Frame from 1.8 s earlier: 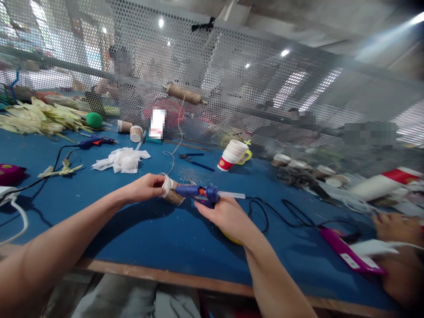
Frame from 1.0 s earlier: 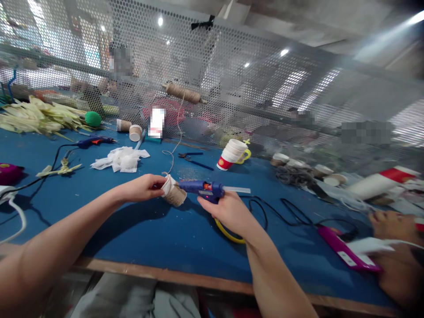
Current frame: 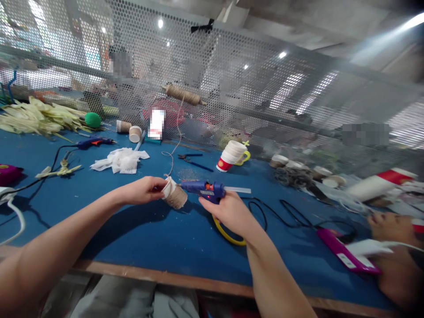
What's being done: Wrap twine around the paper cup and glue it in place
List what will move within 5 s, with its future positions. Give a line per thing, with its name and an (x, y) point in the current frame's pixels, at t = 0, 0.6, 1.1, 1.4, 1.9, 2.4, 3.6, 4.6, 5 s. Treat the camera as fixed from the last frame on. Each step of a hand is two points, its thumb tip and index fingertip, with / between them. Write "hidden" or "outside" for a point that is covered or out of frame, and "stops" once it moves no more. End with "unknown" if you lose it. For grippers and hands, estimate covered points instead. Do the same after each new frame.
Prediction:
left hand: (165, 195)/(172, 194) (165, 195)/(172, 194) (165, 196)/(173, 194) (166, 197)/(173, 195) (166, 196)/(172, 196) (165, 196)/(174, 194) (164, 197)/(169, 197) (165, 197)/(169, 196) (162, 199)/(164, 200)
right hand: (203, 197)/(212, 208) (204, 198)/(213, 211) (204, 199)/(209, 211) (203, 200)/(208, 211) (202, 202)/(212, 215) (201, 205)/(207, 216) (201, 203)/(210, 213) (201, 204)/(209, 217) (203, 200)/(212, 209)

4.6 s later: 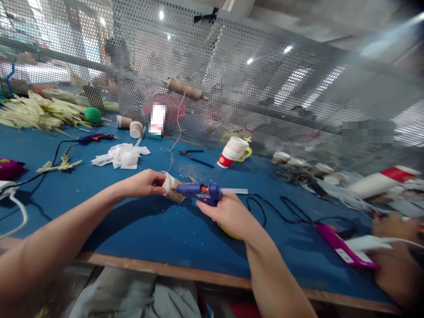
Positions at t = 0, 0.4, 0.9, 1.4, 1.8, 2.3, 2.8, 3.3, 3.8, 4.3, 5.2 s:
twine-wrapped paper cup: (173, 188) (175, 191) (175, 190) (178, 189) (180, 194) (182, 194) (182, 197) (183, 194) (184, 192) (184, 191) (178, 193)
blue hot glue gun: (204, 191) (210, 184) (213, 171) (209, 169) (214, 174) stops
jute twine strand: (177, 141) (177, 141) (177, 141) (177, 141) (177, 146) (176, 147) (178, 148) (184, 150) (179, 148) stops
left hand: (166, 193)/(170, 192) (163, 195)/(165, 195) (164, 193)/(166, 195) (166, 192)/(170, 193) (168, 196)/(169, 200) (170, 195)/(173, 197) (171, 197)/(174, 199) (172, 196)/(177, 193) (171, 196)/(174, 197) (173, 196)/(175, 197) (179, 198)/(179, 192)
right hand: (201, 200)/(210, 212) (204, 195)/(212, 204) (205, 181)/(209, 182) (208, 169)/(211, 176) (174, 162)/(176, 176) (179, 171)/(176, 174) (173, 174)/(175, 179) (185, 170)/(187, 173) (185, 172)/(187, 176) (185, 172)/(189, 179) (182, 174)/(184, 181)

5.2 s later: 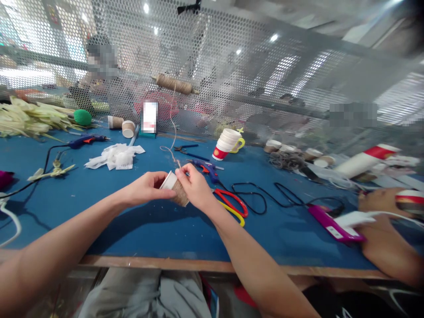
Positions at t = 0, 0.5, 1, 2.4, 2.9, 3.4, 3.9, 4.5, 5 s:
twine-wrapped paper cup: (175, 189) (175, 191) (176, 192) (182, 198) (180, 187) (177, 184) (172, 183) stops
blue hot glue gun: (207, 168) (207, 168) (207, 168) (207, 168) (204, 166) (207, 166) (210, 161) (205, 175) (203, 178)
left hand: (176, 193)/(176, 188) (174, 179)/(172, 187) (175, 184)/(170, 192) (176, 201)/(179, 200) (176, 192)/(178, 190) (174, 188)/(176, 188) (171, 188)/(175, 185) stops
right hand: (177, 170)/(180, 176) (175, 173)/(176, 177) (175, 173)/(178, 177) (167, 171)/(167, 173) (204, 164)/(205, 165) (208, 171)/(210, 173) (202, 175)/(200, 176) (196, 186)/(203, 192) (197, 189)/(204, 193)

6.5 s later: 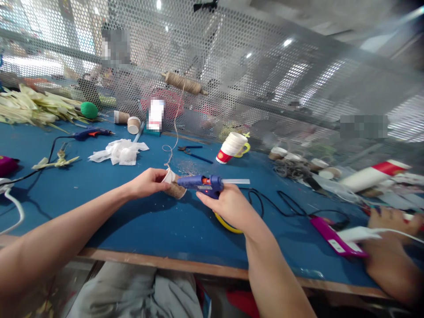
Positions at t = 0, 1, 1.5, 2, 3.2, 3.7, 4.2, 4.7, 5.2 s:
blue hot glue gun: (205, 183) (211, 179) (212, 178) (212, 178) (211, 177) (211, 182) (212, 178) (216, 163) (206, 166)
right hand: (201, 191)/(204, 196) (203, 187)/(209, 196) (203, 188)/(210, 195) (203, 188)/(210, 195) (202, 188)/(208, 192) (202, 192)/(210, 200) (203, 188)/(208, 193) (207, 172)/(209, 175) (204, 163)/(212, 172)

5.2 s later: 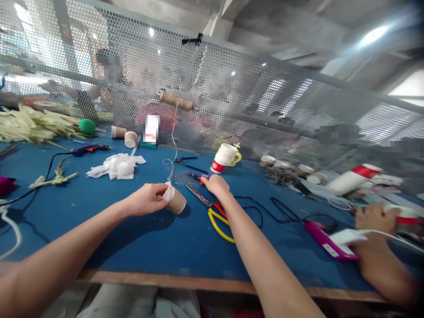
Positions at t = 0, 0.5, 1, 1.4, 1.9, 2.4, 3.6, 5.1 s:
twine-wrapped paper cup: (174, 200) (174, 199) (179, 204) (181, 208) (183, 209) (184, 207) (176, 195) (173, 194)
jute twine strand: (176, 151) (177, 154) (183, 155) (184, 156) (183, 157) (182, 155) (174, 154) (174, 154)
right hand: (200, 175)/(207, 183) (172, 176)/(173, 179) (185, 183)/(182, 181) (183, 181)/(181, 180) (181, 184)/(180, 185) (181, 186)/(180, 187) (175, 196)/(175, 184) (173, 197)/(173, 185)

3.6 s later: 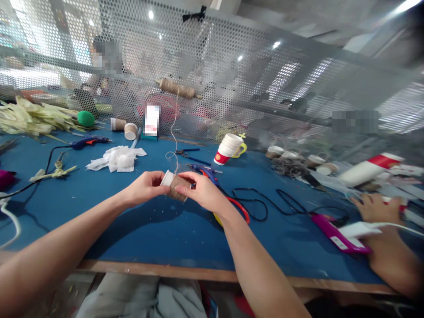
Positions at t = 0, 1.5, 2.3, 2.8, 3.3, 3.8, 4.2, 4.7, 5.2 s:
blue hot glue gun: (206, 172) (206, 172) (205, 171) (210, 169) (202, 178) (205, 177) (201, 180) (199, 183) (199, 185)
right hand: (176, 188)/(176, 176) (173, 189)/(174, 177) (207, 177)/(208, 178) (201, 182)/(204, 184) (195, 190)/(197, 194) (197, 189)/(198, 191) (193, 192)/(197, 197) (195, 194)/(202, 202) (196, 195)/(201, 203)

